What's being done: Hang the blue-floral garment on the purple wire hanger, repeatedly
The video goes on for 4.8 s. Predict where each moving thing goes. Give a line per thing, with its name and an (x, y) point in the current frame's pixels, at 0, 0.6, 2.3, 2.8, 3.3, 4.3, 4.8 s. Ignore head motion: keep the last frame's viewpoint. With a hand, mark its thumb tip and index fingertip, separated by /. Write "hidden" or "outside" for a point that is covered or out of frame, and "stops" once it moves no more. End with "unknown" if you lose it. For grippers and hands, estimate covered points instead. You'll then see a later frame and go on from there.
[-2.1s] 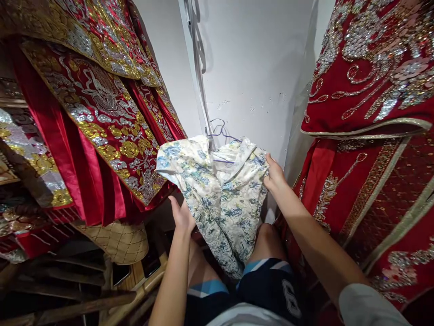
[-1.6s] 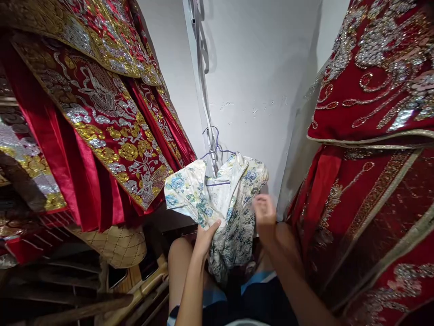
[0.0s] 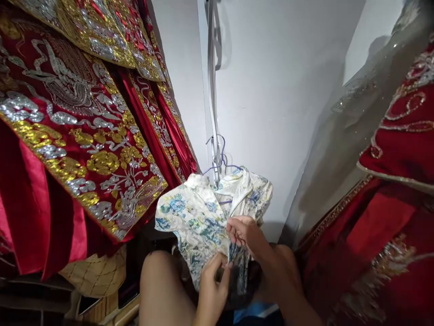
white blue-floral garment: (214, 217) (220, 235) (232, 277) (243, 264) (209, 246) (230, 235) (232, 226)
purple wire hanger: (220, 172) (224, 183) (224, 215) (224, 215) (224, 215) (233, 198) (223, 183)
left hand: (230, 264)/(227, 276) (231, 270)/(229, 276) (226, 238)/(226, 238) (224, 267)/(211, 266) (168, 231)/(170, 229) (192, 189)/(199, 185) (186, 193)/(188, 189)
right hand: (227, 220)/(228, 234) (230, 180)/(230, 189) (227, 260)/(224, 243) (249, 220)/(253, 224) (232, 202)/(237, 205) (275, 194)/(274, 184) unknown

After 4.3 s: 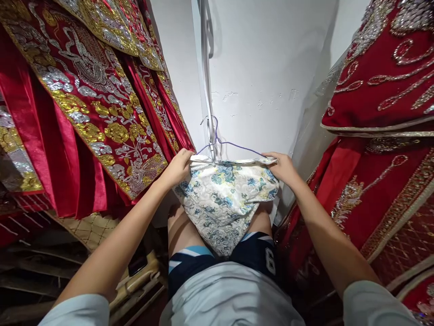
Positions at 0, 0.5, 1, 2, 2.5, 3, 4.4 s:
white blue-floral garment: (224, 199) (226, 196) (228, 197) (217, 199) (209, 201) (205, 206) (215, 195)
purple wire hanger: (221, 151) (215, 148) (217, 146) hidden hidden (213, 152) (212, 148)
left hand: (190, 161)/(196, 159) (185, 168)/(187, 165) (185, 194)/(180, 191) unknown

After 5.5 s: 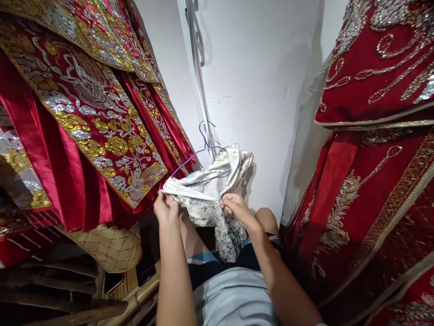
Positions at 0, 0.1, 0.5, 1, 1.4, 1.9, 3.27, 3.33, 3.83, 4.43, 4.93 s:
white blue-floral garment: (218, 197) (222, 194) (243, 202) (225, 232) (214, 219) (217, 213) (222, 204) (223, 200) (174, 248) (217, 197) (213, 202)
purple wire hanger: (205, 159) (204, 160) (204, 163) (204, 163) (204, 163) (204, 163) (210, 153) (210, 151) (160, 193) (226, 146) (213, 157)
right hand: (221, 202)/(223, 208) (223, 203)/(225, 210) (271, 188)/(269, 194) (225, 209)/(223, 207) (224, 171)/(221, 171) (233, 179)/(234, 182) (262, 153)/(252, 160) (262, 148)/(251, 154) (222, 206)/(210, 179) (253, 170)/(256, 159) (241, 204)/(243, 202)

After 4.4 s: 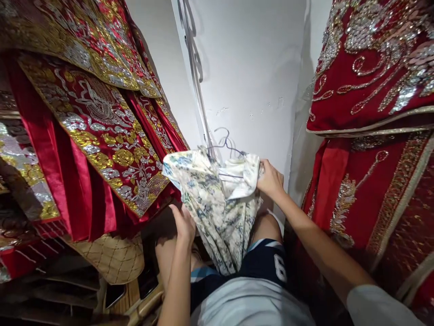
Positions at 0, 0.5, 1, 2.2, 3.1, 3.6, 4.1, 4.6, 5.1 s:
white blue-floral garment: (218, 204) (214, 209) (211, 210) (226, 206) (212, 202) (244, 226) (238, 233) (235, 222) (236, 222)
purple wire hanger: (225, 154) (212, 166) (210, 165) (215, 161) (207, 167) (209, 170) stops
left hand: (178, 201)/(195, 191) (223, 232)/(213, 218) (208, 231)/(187, 226) (218, 171)/(220, 170) (162, 184)/(170, 191) (233, 202)/(235, 203) (233, 199)/(239, 200) (223, 247)/(219, 256) unknown
right hand: (252, 176)/(255, 165) (242, 210)/(244, 208) (227, 226)/(230, 229) (221, 172)/(223, 174) (227, 211)/(229, 216) (251, 197)/(239, 208) (224, 192)/(219, 205) (233, 178)/(233, 179) (237, 179)/(237, 179)

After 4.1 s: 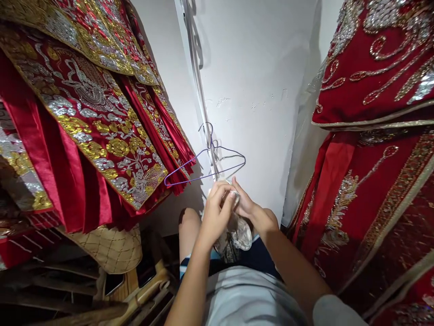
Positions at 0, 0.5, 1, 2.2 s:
white blue-floral garment: (236, 228) (233, 217) (234, 216) (216, 218)
left hand: (232, 194)/(237, 195) (220, 241)/(216, 249) unknown
right hand: (222, 187)/(217, 199) (232, 172)/(232, 174) (236, 174)/(236, 173) (240, 174)/(242, 182)

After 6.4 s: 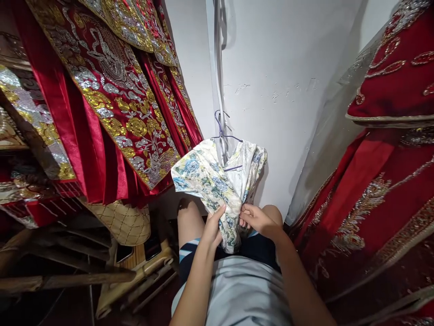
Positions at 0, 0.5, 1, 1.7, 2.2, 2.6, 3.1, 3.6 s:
white blue-floral garment: (220, 188) (223, 186) (215, 187) (219, 193) (224, 192) (234, 185) (236, 221) (237, 212)
left hand: (227, 205)/(224, 196) (216, 210)/(208, 204) (233, 211)/(235, 214) (218, 165)/(219, 154) (198, 139)/(202, 141) unknown
right hand: (235, 215)/(240, 217) (241, 205)/(245, 213) (235, 189)/(233, 194) (229, 152)/(226, 158) (227, 162)/(224, 168) (235, 189)/(234, 195) (235, 198)/(232, 190) (248, 172)/(244, 171)

